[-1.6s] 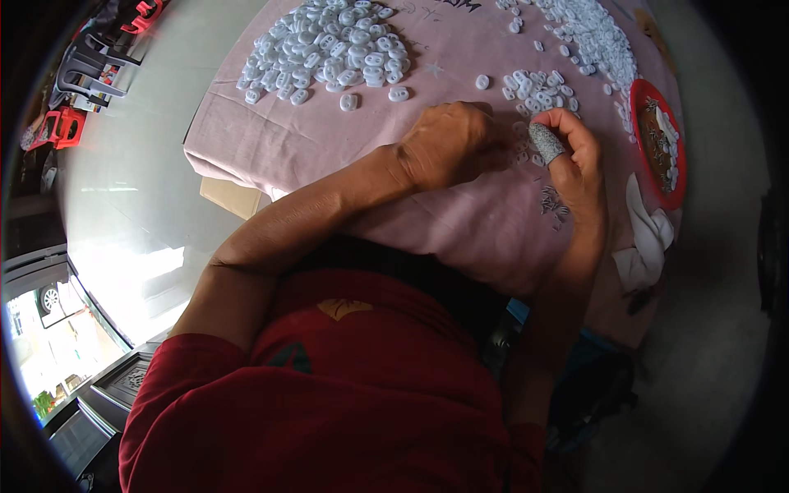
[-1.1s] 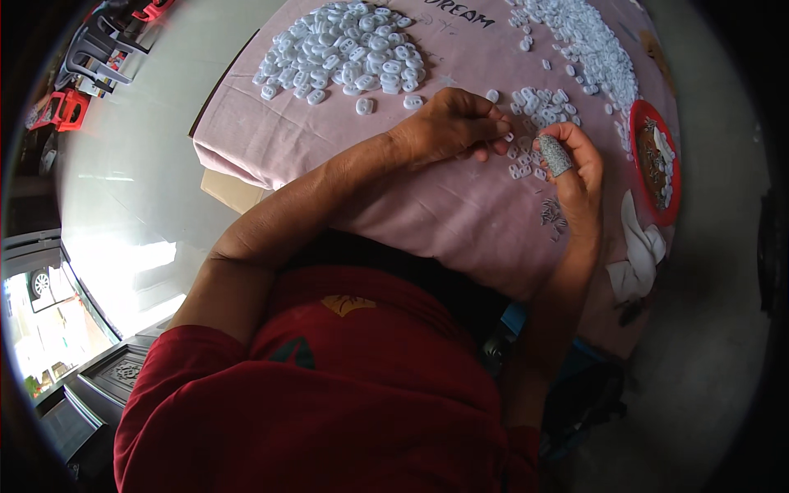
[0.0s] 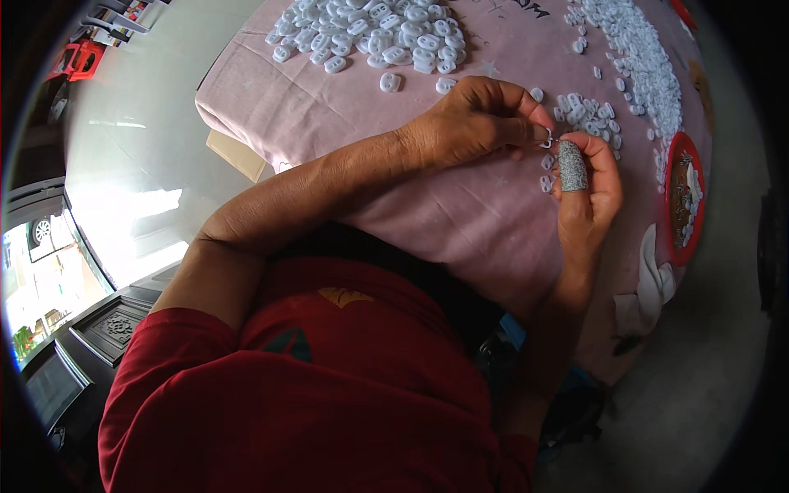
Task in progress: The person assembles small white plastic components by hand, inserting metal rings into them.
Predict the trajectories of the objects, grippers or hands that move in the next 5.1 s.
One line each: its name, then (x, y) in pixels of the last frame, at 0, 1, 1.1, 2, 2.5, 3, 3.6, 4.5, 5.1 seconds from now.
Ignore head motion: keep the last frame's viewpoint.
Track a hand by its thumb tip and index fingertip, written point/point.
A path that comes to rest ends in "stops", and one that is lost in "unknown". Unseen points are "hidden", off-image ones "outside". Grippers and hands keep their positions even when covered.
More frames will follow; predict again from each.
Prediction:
white oval plastic shell: (536, 95) (536, 95) (536, 95) (536, 95) (536, 95) (536, 95) (536, 95) (536, 95) (552, 124)
left hand: (543, 134)/(550, 132) (541, 135)/(546, 135) (542, 138)/(545, 137) (540, 140)/(544, 136) (545, 138)/(538, 150) (539, 143)/(531, 153) (542, 144)/(533, 156) (540, 151)/(534, 159) (541, 139)/(534, 150)
right hand: (568, 152)/(566, 140) (562, 159)/(562, 141) (559, 160)/(560, 141) (561, 164)/(561, 146) (557, 160)/(560, 147) (550, 160)/(553, 145) (563, 166)/(558, 152) (574, 147)/(567, 115) (560, 143)/(555, 115)

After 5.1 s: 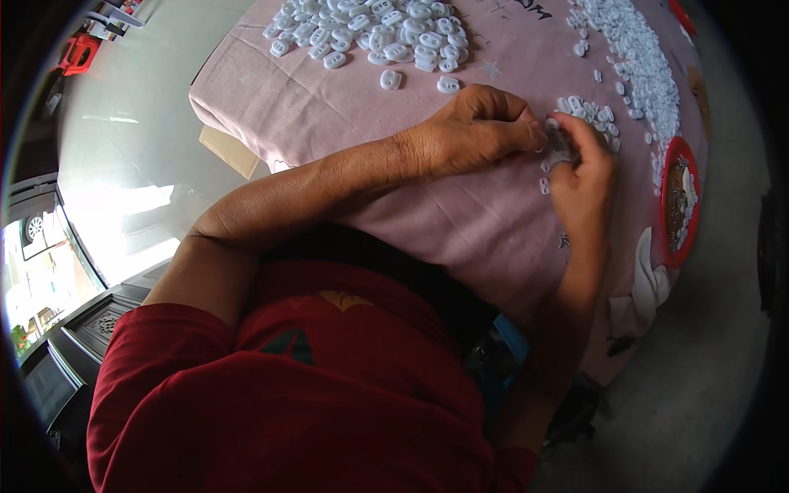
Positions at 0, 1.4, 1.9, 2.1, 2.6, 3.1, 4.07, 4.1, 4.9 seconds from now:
white oval plastic shell: (552, 124) (566, 144) (562, 144) (560, 144) (562, 142) (557, 142) (564, 136) stops
small white plastic insert: hidden hidden hidden (552, 142) (552, 140) (548, 137) (557, 127) stops
left hand: (542, 139)/(535, 150) (543, 138)/(537, 143) (545, 139)/(538, 146) (550, 141)/(543, 148) (546, 139)/(543, 146) (543, 139)/(539, 145) (549, 130)/(548, 136) stops
right hand: (560, 144)/(555, 115) (571, 163)/(569, 135) (567, 164)/(565, 135) (566, 165)/(564, 134) (570, 167)/(567, 133) (564, 163)/(564, 133) (563, 159)/(574, 127) stops

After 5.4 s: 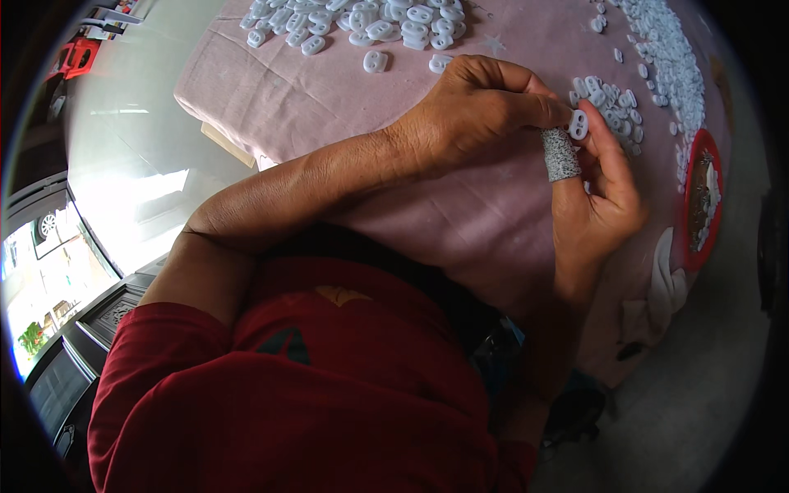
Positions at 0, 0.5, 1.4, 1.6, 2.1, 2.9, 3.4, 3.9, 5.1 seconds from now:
white oval plastic shell: (578, 124) (573, 119) (545, 174) (545, 174) (545, 174) (552, 163) (574, 139) (573, 133) (578, 132)
small white plastic insert: (566, 110) (562, 107) (555, 117) (555, 122) (555, 123) (557, 111) (567, 127) (564, 116) (566, 120)
left hand: (561, 114)/(566, 121) (559, 114)/(555, 120) (548, 115)/(547, 124) (548, 119)/(542, 128) (550, 122)/(545, 131) (542, 112)/(549, 114) (556, 123)/(562, 127) (555, 115)/(560, 121) (559, 125)/(553, 127)
right hand: (566, 142)/(585, 107) (576, 142)/(586, 105) (577, 151)/(586, 125) (583, 149)/(587, 125) (580, 141)/(577, 124) (563, 175)/(564, 157) (579, 155)/(583, 124) (581, 147)/(585, 114) (589, 161)/(585, 117)

